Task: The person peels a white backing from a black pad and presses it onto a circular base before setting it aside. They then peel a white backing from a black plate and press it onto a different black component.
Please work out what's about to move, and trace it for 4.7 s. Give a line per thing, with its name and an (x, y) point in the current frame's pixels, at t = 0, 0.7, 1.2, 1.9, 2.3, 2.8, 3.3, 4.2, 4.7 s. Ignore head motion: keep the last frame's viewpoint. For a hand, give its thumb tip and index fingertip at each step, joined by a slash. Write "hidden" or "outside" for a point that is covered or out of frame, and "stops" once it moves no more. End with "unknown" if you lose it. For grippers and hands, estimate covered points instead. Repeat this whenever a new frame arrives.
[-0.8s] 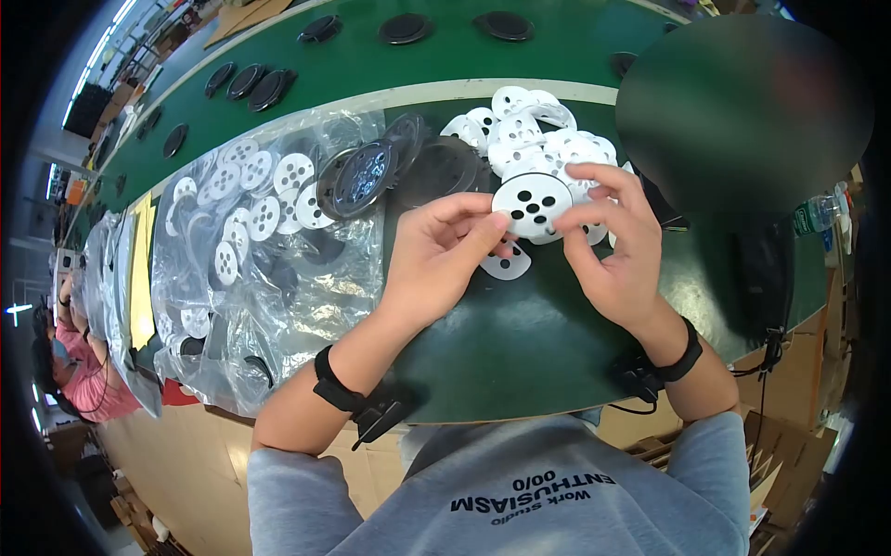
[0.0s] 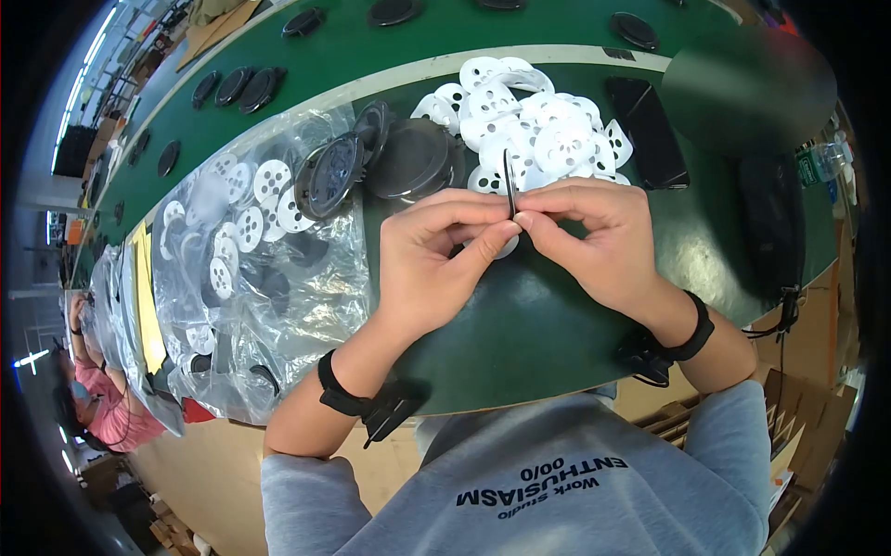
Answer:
black round pad with holes: (508, 185) (506, 185) (513, 189) (510, 189) (517, 194) (489, 181) (520, 206) (557, 175) (570, 180)
white round backing with holes: (511, 185) (510, 185) (515, 188) (513, 189) (519, 194) (549, 182) hidden hidden hidden
left hand: (506, 231)/(509, 213) (504, 232)/(507, 215) (511, 237)/(517, 219) (506, 236)/(512, 217) (512, 239)/(515, 221) (456, 192)/(459, 194) (473, 206)/(484, 204) (360, 98)/(355, 48) (374, 35)/(349, 15)
right hand: (532, 220)/(523, 201) (532, 219)/(523, 203) (535, 218)/(531, 206) (536, 226)/(526, 207) (536, 226)/(540, 218) (581, 180)/(576, 183) (555, 240)/(543, 200) (607, 145)/(526, 127) (619, 154)/(533, 127)

